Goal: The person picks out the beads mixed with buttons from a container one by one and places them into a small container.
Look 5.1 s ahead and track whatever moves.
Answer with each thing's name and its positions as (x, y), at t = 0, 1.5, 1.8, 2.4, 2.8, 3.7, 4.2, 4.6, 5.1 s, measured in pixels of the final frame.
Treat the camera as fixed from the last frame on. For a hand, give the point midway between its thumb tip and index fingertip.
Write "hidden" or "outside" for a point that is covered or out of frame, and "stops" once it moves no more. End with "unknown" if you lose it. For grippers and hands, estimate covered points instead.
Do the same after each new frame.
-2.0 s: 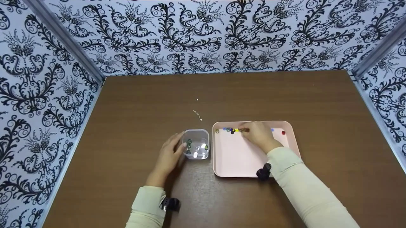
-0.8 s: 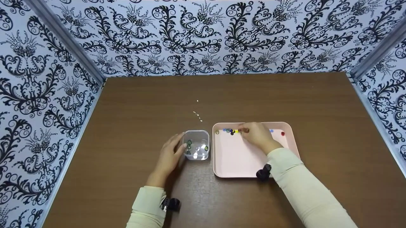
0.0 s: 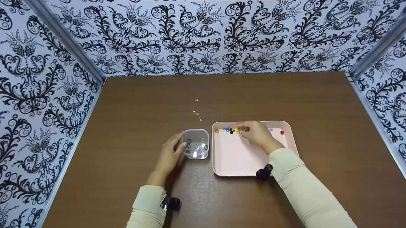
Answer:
greenish glass bead: (239, 130) (237, 131) (236, 131) (234, 131) (232, 131) (227, 131) (222, 131) (218, 132) (213, 133)
right hand: (241, 132) (238, 132) (237, 132) (235, 132) (233, 131) (227, 131) (222, 132) (218, 132) (213, 134)

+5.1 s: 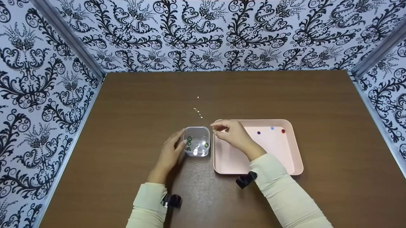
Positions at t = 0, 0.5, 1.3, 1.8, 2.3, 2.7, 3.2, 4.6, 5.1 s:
greenish glass bead: (214, 130) (210, 131) (203, 133) (200, 134) (198, 135) (197, 136) (196, 137) hidden hidden
right hand: (214, 131) (210, 132) (202, 135) (199, 136) (197, 137) (196, 138) (195, 138) (195, 133) unknown

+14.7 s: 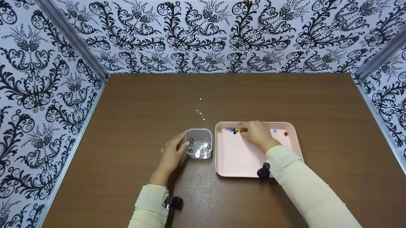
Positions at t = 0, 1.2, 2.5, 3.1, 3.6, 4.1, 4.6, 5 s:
brownish glass bead: (242, 130) (240, 128) (238, 126) (237, 125) (235, 125) (232, 125) (229, 125) (226, 126)
right hand: (242, 132) (240, 129) (239, 125) (238, 125) (237, 125) (233, 125) (231, 124) (228, 125)

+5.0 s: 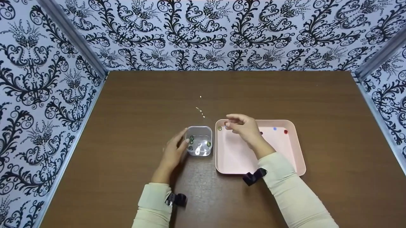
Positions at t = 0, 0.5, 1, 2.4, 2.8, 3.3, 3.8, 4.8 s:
brownish glass bead: (226, 124) (222, 124) (217, 124) (204, 127) (201, 129) (199, 131) (199, 132) hidden
right hand: (228, 122) (224, 124) (217, 125) (204, 128) (200, 129) (199, 132) (199, 133) (198, 136)

